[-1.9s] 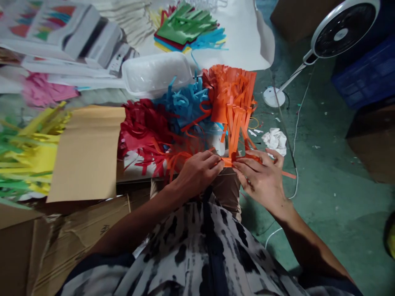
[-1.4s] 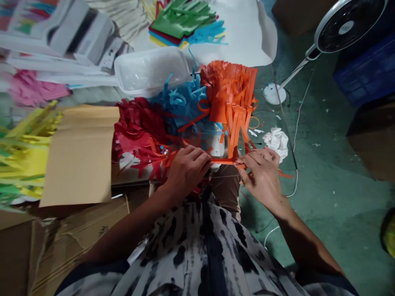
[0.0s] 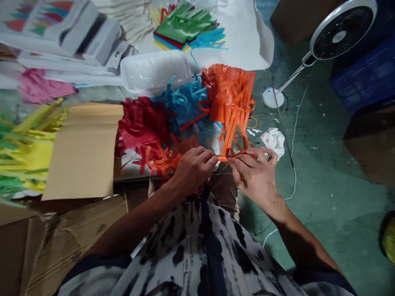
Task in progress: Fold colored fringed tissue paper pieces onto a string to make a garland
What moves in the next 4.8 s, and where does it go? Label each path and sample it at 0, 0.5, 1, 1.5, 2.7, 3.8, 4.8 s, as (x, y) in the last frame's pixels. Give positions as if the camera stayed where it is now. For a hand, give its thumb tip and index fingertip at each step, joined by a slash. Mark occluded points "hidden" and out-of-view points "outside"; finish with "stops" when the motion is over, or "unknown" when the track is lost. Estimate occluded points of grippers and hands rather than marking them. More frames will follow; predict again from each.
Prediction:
orange fringed tissue paper piece: (223, 159) (220, 158) (218, 158) (217, 168) (200, 203) (90, 139) (114, 185)
left hand: (216, 164)/(217, 163) (212, 158)/(210, 159) (207, 156)/(204, 157) (212, 175)/(218, 172) (207, 182)/(206, 184) (34, 89)/(59, 100) (139, 177)/(146, 176)
right hand: (233, 165)/(228, 161) (229, 158)/(231, 158) (234, 156)/(234, 156) (221, 176)/(217, 169) (215, 173)/(213, 177) (164, 74)/(167, 76) (130, 177)/(133, 182)

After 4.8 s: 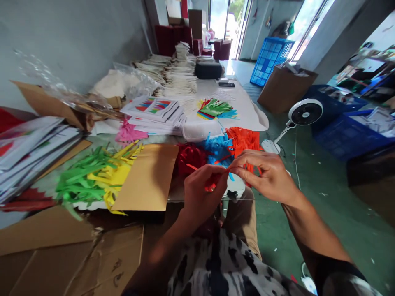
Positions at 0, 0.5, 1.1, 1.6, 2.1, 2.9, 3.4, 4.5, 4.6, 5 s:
orange fringed tissue paper piece: (216, 178) (218, 185) (228, 190) (227, 183) (232, 189) (230, 186) (262, 143) (289, 133) (275, 152) (275, 152)
left hand: (227, 175)/(228, 176) (229, 180)/(232, 181) (234, 179)/(233, 181) (235, 180)/(234, 177) (235, 181)/(234, 179) (241, 166)/(236, 167) (257, 148)/(255, 154) (250, 128)/(249, 129) (242, 122)/(244, 118) (244, 147)/(253, 146)
right hand: (232, 170)/(230, 174) (236, 176)/(235, 180) (241, 177)/(240, 179) (240, 177)/(238, 177) (243, 180)/(241, 182) (251, 160)/(249, 153) (265, 128)/(256, 135) (280, 151)/(273, 142) (269, 160)/(261, 155) (268, 171)/(257, 165)

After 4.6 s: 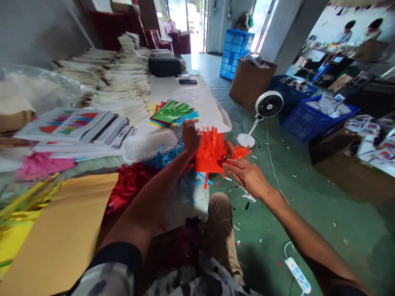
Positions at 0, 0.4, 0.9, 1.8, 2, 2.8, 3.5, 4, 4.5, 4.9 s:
orange fringed tissue paper piece: (210, 163) (210, 163) (211, 164) (198, 150) (195, 148) (194, 129) (192, 228) hidden outside (177, 254)
left hand: (199, 129)/(201, 123) (205, 159)/(216, 155) (209, 170)/(210, 162) (186, 156)/(191, 153) (186, 152)/(191, 146) (181, 140)/(187, 134) (196, 175)/(191, 177) (192, 266)/(182, 265) (142, 289)/(178, 261) (152, 254)/(162, 229)
right hand: (231, 171)/(223, 166) (230, 186)/(218, 181) (241, 291)/(235, 294) (212, 152)/(211, 156) (210, 146)/(209, 148) (204, 97)/(208, 101) (263, 170)/(238, 141) (221, 245)/(192, 214) outside/(222, 292) (211, 228)/(220, 224)

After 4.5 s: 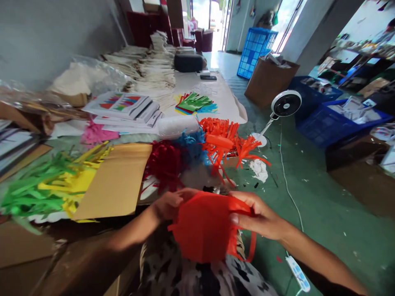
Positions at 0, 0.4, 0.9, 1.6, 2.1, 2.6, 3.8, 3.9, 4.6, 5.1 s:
orange fringed tissue paper piece: (206, 224) (204, 193) (212, 185) (205, 184) (206, 184) (212, 183) (210, 185) (209, 185) (208, 186) (204, 185)
left hand: (180, 207)/(201, 203) (183, 194)/(188, 185) (208, 200)/(215, 187) (194, 188)/(193, 192) (195, 184)/(192, 189) (201, 191)/(213, 188) (201, 190)/(201, 191) (199, 188)/(196, 191) (197, 185)/(193, 189) (198, 184)/(193, 188)
right hand: (231, 220)/(235, 217) (226, 187)/(233, 188) (231, 184)/(233, 170) (220, 181)/(221, 186) (218, 181)/(222, 182) (248, 176)/(246, 172) (224, 187)/(222, 188) (222, 186)/(222, 187) (220, 183)/(223, 182) (214, 194)/(207, 185)

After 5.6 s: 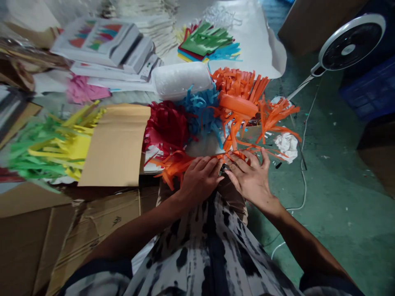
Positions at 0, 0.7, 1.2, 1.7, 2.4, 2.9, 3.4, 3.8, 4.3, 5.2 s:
orange fringed tissue paper piece: (221, 159) (224, 165) (220, 166) (220, 166) (224, 164) (221, 164) (220, 163) (216, 169) (214, 172) (195, 178)
left hand: (221, 176)/(224, 163) (214, 174)/(220, 166) (210, 167)/(208, 168) (208, 163)/(204, 166) (217, 173)/(221, 169) (215, 163)/(211, 164) (210, 160)/(206, 160) (208, 174)/(213, 169) (209, 179)/(215, 176) (203, 153)/(201, 152)
right hand: (229, 171)/(223, 159) (233, 176)/(228, 165) (233, 167)/(233, 168) (233, 167)/(232, 163) (234, 171)/(227, 167) (230, 164)/(232, 164) (234, 162)/(235, 161) (225, 175)/(218, 167) (222, 176)/(214, 174) (207, 139)/(208, 146)

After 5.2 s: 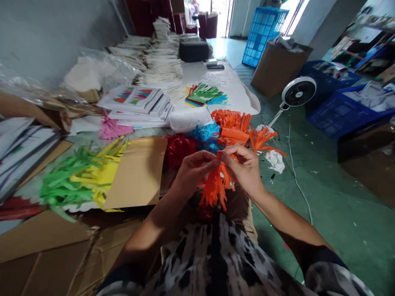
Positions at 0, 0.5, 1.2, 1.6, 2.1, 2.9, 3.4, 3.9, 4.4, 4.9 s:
orange fringed tissue paper piece: (217, 181) (200, 171) (198, 166) (190, 174) (193, 180) (202, 178) (215, 183) (219, 182) (219, 181) (229, 167)
left hand: (222, 162)/(218, 163) (208, 150)/(204, 152) (191, 161)/(190, 167) (182, 157)/(183, 160) (200, 159)/(199, 162) (211, 164)/(209, 169) (219, 164)/(213, 164) (226, 165)/(221, 167) (225, 166)/(222, 168) (233, 172)/(231, 165)
right hand: (222, 154)/(223, 159) (205, 144)/(205, 150) (188, 122)/(190, 116) (190, 115)/(191, 123) (204, 152)/(204, 156) (211, 159)/(210, 162) (218, 157)/(216, 160) (226, 160)/(224, 163) (231, 164)/(227, 166) (240, 160)/(238, 167)

